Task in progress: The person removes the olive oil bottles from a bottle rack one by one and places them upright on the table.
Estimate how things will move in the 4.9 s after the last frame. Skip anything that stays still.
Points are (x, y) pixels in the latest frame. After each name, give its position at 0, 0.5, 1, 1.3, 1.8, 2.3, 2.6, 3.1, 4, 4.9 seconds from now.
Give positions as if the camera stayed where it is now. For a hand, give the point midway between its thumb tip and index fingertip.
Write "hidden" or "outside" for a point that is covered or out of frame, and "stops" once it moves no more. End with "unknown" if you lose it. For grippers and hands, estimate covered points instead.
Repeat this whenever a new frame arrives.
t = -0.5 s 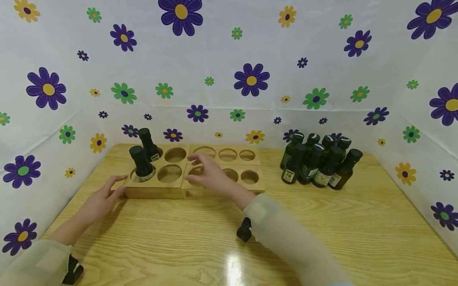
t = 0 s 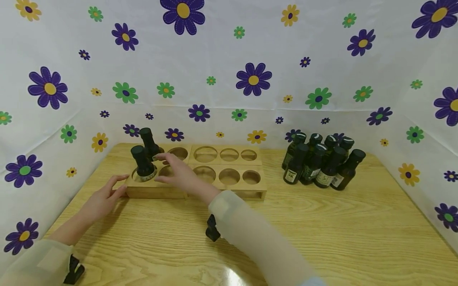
round dark green olive oil bottle: (144, 164) (144, 164) (143, 163) (144, 163) (149, 158) (171, 143) (191, 140) (246, 153) (315, 179) (316, 178)
right hand: (160, 167) (153, 165) (149, 165) (150, 165) (154, 158) (175, 145) (195, 142) (247, 156) (315, 180) (317, 178)

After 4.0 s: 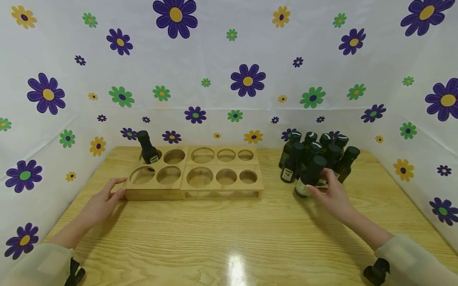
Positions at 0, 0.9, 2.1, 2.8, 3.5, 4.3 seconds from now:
right hand: (310, 177) (312, 175) (308, 175) (226, 166) (182, 153) (162, 151)

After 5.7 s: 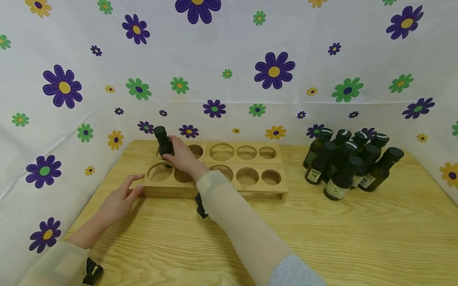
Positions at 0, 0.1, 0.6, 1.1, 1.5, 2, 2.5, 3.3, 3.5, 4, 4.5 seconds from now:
square dark green olive oil bottle: (165, 145) (165, 145) (166, 143) (165, 137) (177, 135) (211, 140) (260, 146) (353, 173) (369, 183) (377, 188) (372, 184)
right hand: (169, 145) (169, 145) (170, 143) (170, 137) (182, 135) (215, 139) (260, 146) (351, 175) (366, 182) (375, 186) (371, 182)

